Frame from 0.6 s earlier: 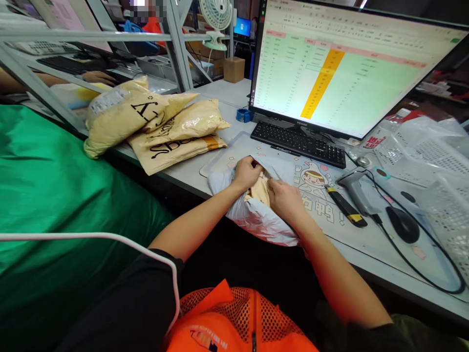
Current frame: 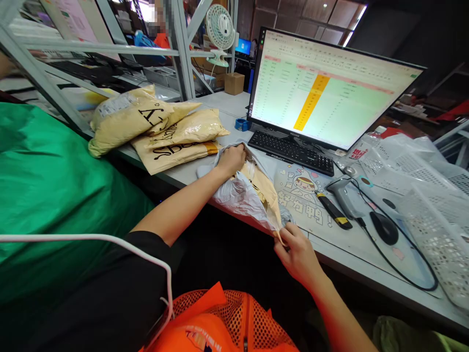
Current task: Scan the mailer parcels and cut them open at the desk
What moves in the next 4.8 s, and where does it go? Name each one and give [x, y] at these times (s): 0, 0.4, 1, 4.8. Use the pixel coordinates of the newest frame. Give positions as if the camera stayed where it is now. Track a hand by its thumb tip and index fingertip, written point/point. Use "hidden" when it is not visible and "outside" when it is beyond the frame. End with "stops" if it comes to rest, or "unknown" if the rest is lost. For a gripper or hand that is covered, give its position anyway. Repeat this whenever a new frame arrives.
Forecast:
grey plastic mailer bag: [238, 198] [236, 201] [239, 226] hidden
yellow and white zip pouch: [264, 192] [274, 213] [267, 221] hidden
left hand: [241, 150]/[240, 149] [248, 160]/[250, 159] [267, 214]/[262, 198] unknown
right hand: [277, 236]/[282, 248] [294, 260]/[298, 271] [274, 211]/[275, 196] unknown

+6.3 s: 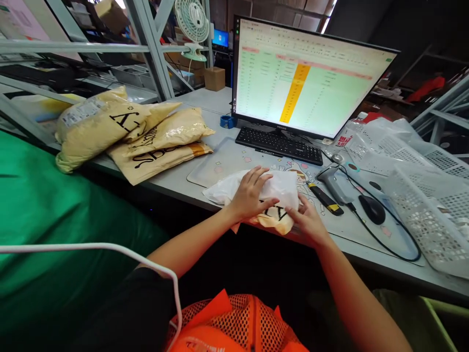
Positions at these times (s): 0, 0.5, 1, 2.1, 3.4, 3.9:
yellow and white zip pouch: [260, 198] [260, 198] [262, 198] [266, 232] [273, 221] [274, 222]
left hand: [278, 202]/[272, 179] [233, 226]/[249, 199] [224, 222]/[235, 214] [284, 181]/[283, 177] [303, 228]/[299, 196] [300, 213]/[294, 192]
right hand: [288, 204]/[292, 188] [298, 189]/[297, 179] [261, 222]/[257, 208] [323, 189]/[328, 190] [330, 185]/[336, 184] [304, 153]/[306, 148]

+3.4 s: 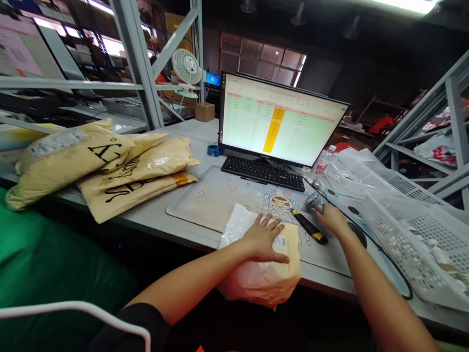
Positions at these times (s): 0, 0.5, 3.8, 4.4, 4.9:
yellow mailer parcel with shipping label: [66, 159] [66, 159] [15, 71] [251, 235] [248, 230]
grey barcode scanner: [317, 203] [322, 212] [322, 212] [319, 208] [317, 199]
left hand: [291, 263]/[285, 226] [288, 245]/[280, 221] outside [261, 276]/[253, 233] [290, 269]/[279, 234]
right hand: [315, 212]/[320, 211] [288, 181]/[290, 177] unknown

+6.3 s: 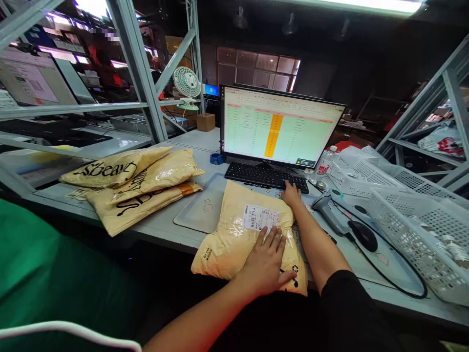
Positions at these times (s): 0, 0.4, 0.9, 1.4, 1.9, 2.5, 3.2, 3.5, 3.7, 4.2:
yellow mailer parcel with shipping label: [249, 235] [250, 236] [252, 236] [238, 187] [239, 200] [224, 222] [239, 211] [244, 219] [239, 231] [232, 235]
black and yellow utility knife: hidden hidden [306, 219] [314, 185] [303, 179] [306, 197] [323, 236] stops
left hand: [299, 274]/[285, 238] [297, 274]/[285, 238] [254, 280]/[277, 256] [211, 184]/[205, 190] [201, 207]/[200, 213] [193, 173]/[179, 164] [254, 221]/[232, 210] [266, 211]/[251, 219] [260, 216]/[254, 221] [209, 192]/[180, 206]
right hand: [284, 193]/[286, 181] [281, 190]/[283, 180] [305, 226]/[305, 215] [310, 194]/[304, 181] [302, 183]/[299, 176] [297, 200]/[296, 189] [254, 210]/[254, 208] [256, 211]/[252, 225] [248, 219]/[250, 234] [265, 250]/[283, 276]

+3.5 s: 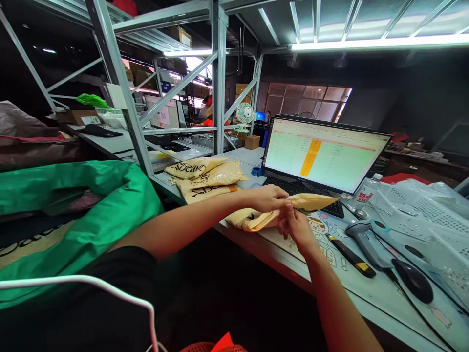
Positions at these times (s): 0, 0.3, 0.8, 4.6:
yellow mailer parcel with shipping label: [278, 209] [275, 212] [270, 214] hidden
left hand: [296, 205]/[283, 211] [291, 201]/[286, 210] [260, 184]/[242, 189] [252, 200]/[245, 193]
right hand: [288, 204]/[283, 219] [283, 203]/[281, 221] [292, 228]/[302, 254] unknown

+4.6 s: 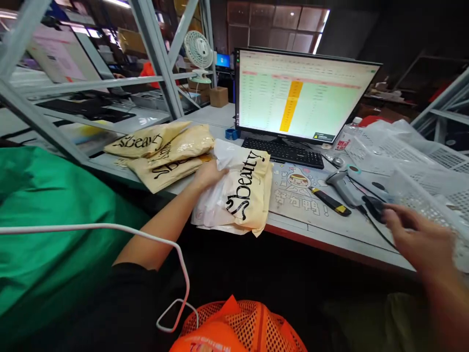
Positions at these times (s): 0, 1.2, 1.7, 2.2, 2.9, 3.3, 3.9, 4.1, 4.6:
grey barcode scanner: [344, 188] [344, 188] [344, 188] [344, 188] [344, 188] [344, 188] [336, 172] [330, 170] [316, 175]
yellow and white zip pouch: [238, 186] hidden [284, 196] [262, 186] [263, 212] [264, 213] [263, 214] [263, 213] [262, 218]
yellow and white zip pouch: [220, 223] [217, 189] stops
left hand: [228, 170]/[219, 162] outside/[176, 290] unknown

